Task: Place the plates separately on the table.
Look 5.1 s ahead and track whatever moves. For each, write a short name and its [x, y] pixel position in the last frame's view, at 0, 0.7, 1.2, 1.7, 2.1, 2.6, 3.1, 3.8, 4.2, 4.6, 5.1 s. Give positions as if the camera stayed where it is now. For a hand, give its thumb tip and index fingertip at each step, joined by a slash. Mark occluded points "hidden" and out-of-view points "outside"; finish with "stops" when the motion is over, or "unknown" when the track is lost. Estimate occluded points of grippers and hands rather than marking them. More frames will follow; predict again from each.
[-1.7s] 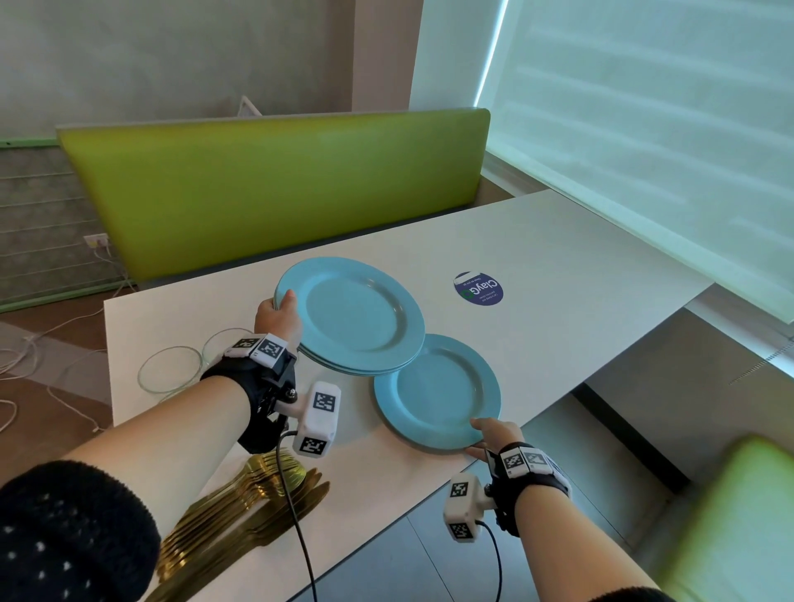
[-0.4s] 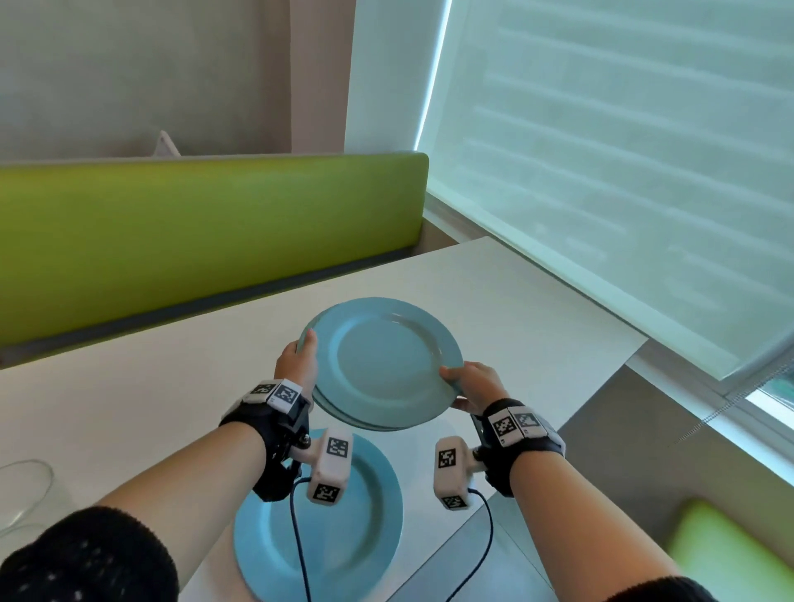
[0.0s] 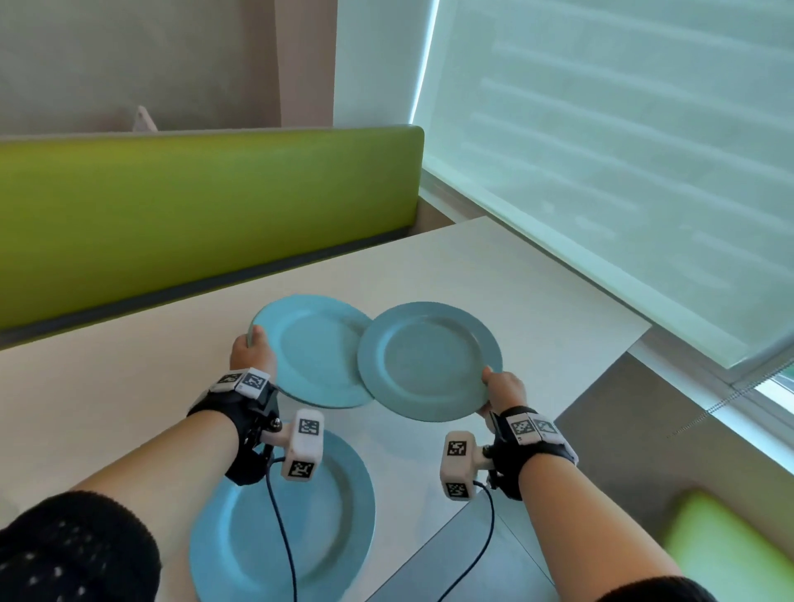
blue plate: [429, 361] [470, 398] [465, 397] [466, 399] [466, 399] [448, 388] stops
blue plate: hidden hidden hidden hidden hidden hidden [289, 338] [190, 355] [237, 343] [228, 355] [214, 347]
blue plate: [315, 350] [304, 332] [321, 329] [328, 330] [332, 329] [331, 327] [283, 346] [54, 336] outside [9, 321] [29, 319]
left hand: [254, 325]/[254, 337] [233, 311]/[230, 322] [252, 306]/[251, 316] [259, 306]/[260, 317] [263, 304]/[262, 316] [256, 300]/[259, 313] [176, 307]/[200, 335] outside outside outside outside
right hand: [480, 370]/[478, 379] [503, 426]/[504, 435] [492, 429]/[494, 437] [499, 437]/[505, 445] [497, 436]/[504, 444] [478, 398]/[494, 400] [344, 343]/[344, 346] [250, 360]/[247, 364] [274, 359]/[286, 360] [261, 369]/[255, 371] [230, 360]/[249, 368]

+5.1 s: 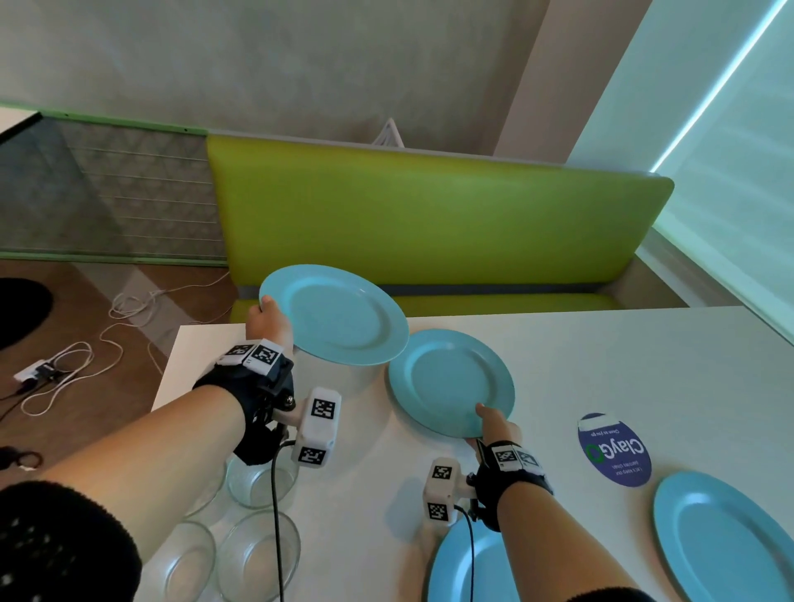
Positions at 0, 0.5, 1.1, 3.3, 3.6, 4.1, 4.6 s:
blue plate: [334, 314] [327, 313] [335, 315] [621, 375] [614, 371] [624, 372] [623, 366]
left hand: [260, 295]/[269, 303] [255, 295]/[261, 302] [265, 296]/[272, 300] [463, 326]/[460, 326] [467, 330]/[456, 330] [471, 330]/[459, 330] [462, 333]/[459, 333]
right hand: [471, 407]/[478, 417] [471, 401]/[477, 408] [473, 398]/[477, 407] [647, 404]/[637, 410] [633, 398]/[630, 411] [646, 392]/[646, 404] [649, 383]/[645, 397]

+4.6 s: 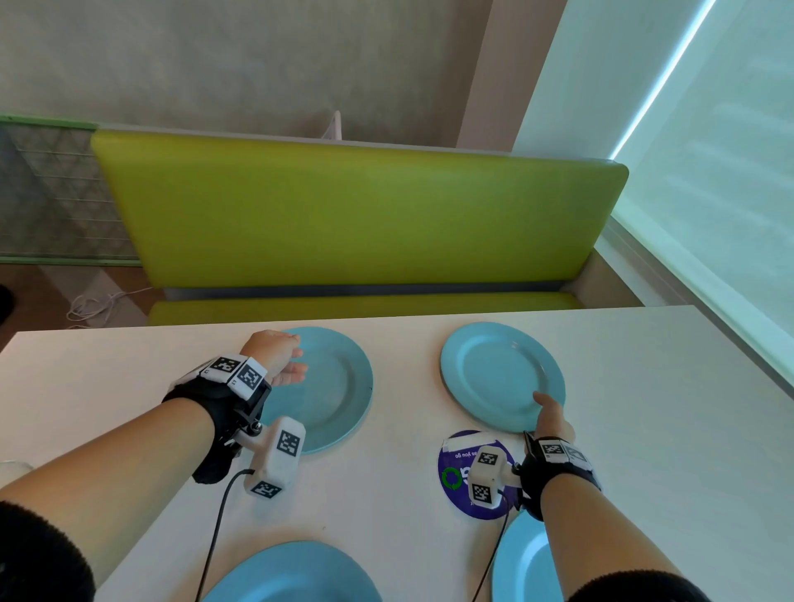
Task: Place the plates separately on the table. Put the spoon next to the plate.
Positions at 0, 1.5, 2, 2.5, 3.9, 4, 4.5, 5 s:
bunch of gold cutlery: hidden outside outside outside [276, 576] [286, 553] [291, 512] [317, 509]
left hand: [296, 339]/[296, 339] outside outside outside outside outside [298, 539]/[292, 556] [329, 540]/[321, 550]
right hand: [530, 396]/[535, 411] outside outside outside outside outside outside outside

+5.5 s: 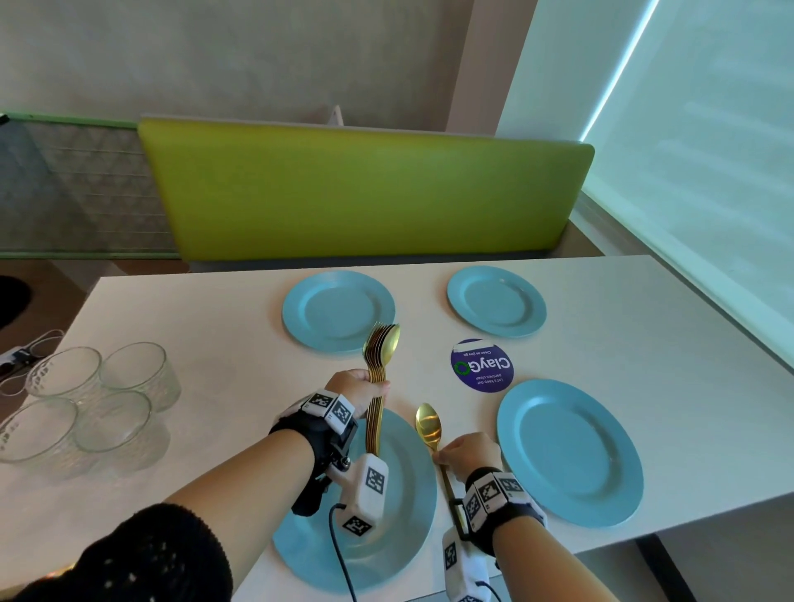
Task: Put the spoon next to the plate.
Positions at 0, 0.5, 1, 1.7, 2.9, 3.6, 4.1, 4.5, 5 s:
blue plate: [569, 451] [569, 451] [569, 451] [569, 451] [569, 451] [569, 451] [569, 451] [544, 465] [533, 476]
bunch of gold cutlery: [376, 379] [374, 385] [375, 382] [435, 377] [471, 343] [475, 346] [476, 347] stops
gold spoon: [439, 456] [437, 456] [447, 472] stops
left hand: [390, 388]/[387, 390] [389, 395]/[385, 397] [389, 391]/[384, 392] [445, 396]/[443, 390] [482, 357]/[487, 350] [489, 364]/[492, 354] [491, 367]/[493, 355] [496, 368]/[489, 355] [495, 368]/[495, 361]
right hand: [434, 454]/[442, 467] [432, 456]/[440, 464] [441, 439]/[450, 453] [442, 373]/[436, 381] [630, 427]/[632, 440] [636, 427]/[640, 435] [610, 411]/[626, 422] [602, 425]/[613, 425] [608, 430]/[624, 432]

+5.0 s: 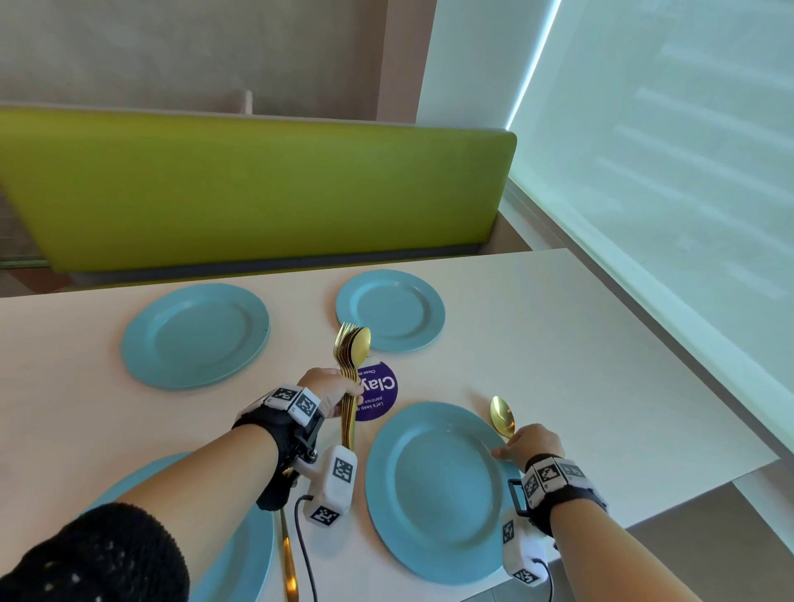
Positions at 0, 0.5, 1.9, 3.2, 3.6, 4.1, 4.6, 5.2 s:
blue plate: [443, 492] [477, 422] stops
bunch of gold cutlery: [350, 376] [323, 388] [295, 287] [302, 292] [296, 301] [204, 337] [187, 336] [168, 289]
gold spoon: hidden hidden hidden hidden hidden [220, 337] [180, 353] [276, 316]
left hand: [360, 396]/[358, 388] [330, 413]/[329, 413] [304, 298]/[301, 296] [298, 309]/[310, 298] [301, 318]/[306, 309] [207, 363]/[213, 359] [177, 363]/[183, 354] [171, 301]/[179, 303]
right hand: [492, 453]/[512, 452] [336, 397]/[324, 386] [443, 294]/[442, 302] [447, 301]/[452, 308] [391, 276]/[392, 282] [215, 355]/[221, 353] [200, 348]/[199, 349] [286, 320]/[291, 324]

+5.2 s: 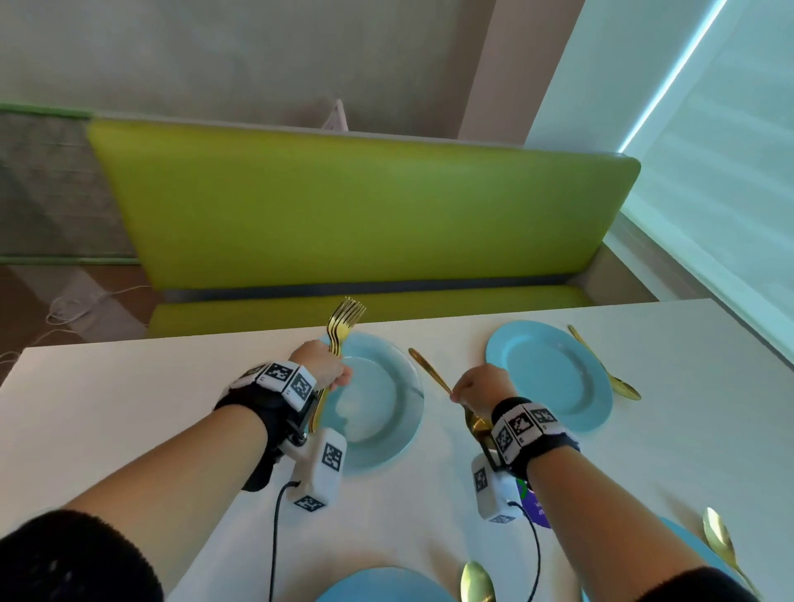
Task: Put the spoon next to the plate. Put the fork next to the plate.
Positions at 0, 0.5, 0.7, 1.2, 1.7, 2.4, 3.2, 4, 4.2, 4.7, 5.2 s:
bunch of gold cutlery: [333, 354] [335, 359] [339, 356] [348, 353] [362, 358] [387, 373] [351, 349] [349, 353] [350, 355] [351, 356] [353, 381]
gold spoon: [452, 393] [432, 392] stops
gold fork: hidden hidden hidden hidden hidden [398, 395] [471, 378] [476, 370] [478, 371] [479, 371] [486, 382]
left hand: [336, 368]/[344, 371] [341, 371]/[345, 367] [344, 367]/[347, 363] [348, 368]/[353, 357] [361, 376]/[368, 368] [394, 384]/[396, 388] [355, 352]/[361, 358] [353, 354]/[358, 358] [353, 356]/[358, 359] [353, 361]/[359, 362] [347, 397]/[356, 386]
right hand: [455, 394]/[456, 396] [431, 390]/[439, 388] [431, 386]/[438, 394] [425, 387]/[436, 396] [430, 359]/[436, 368] [410, 379]/[402, 384] [472, 383]/[484, 392] [475, 376]/[492, 381] [477, 374]/[497, 381] [478, 373]/[499, 382] [413, 388]/[422, 381]

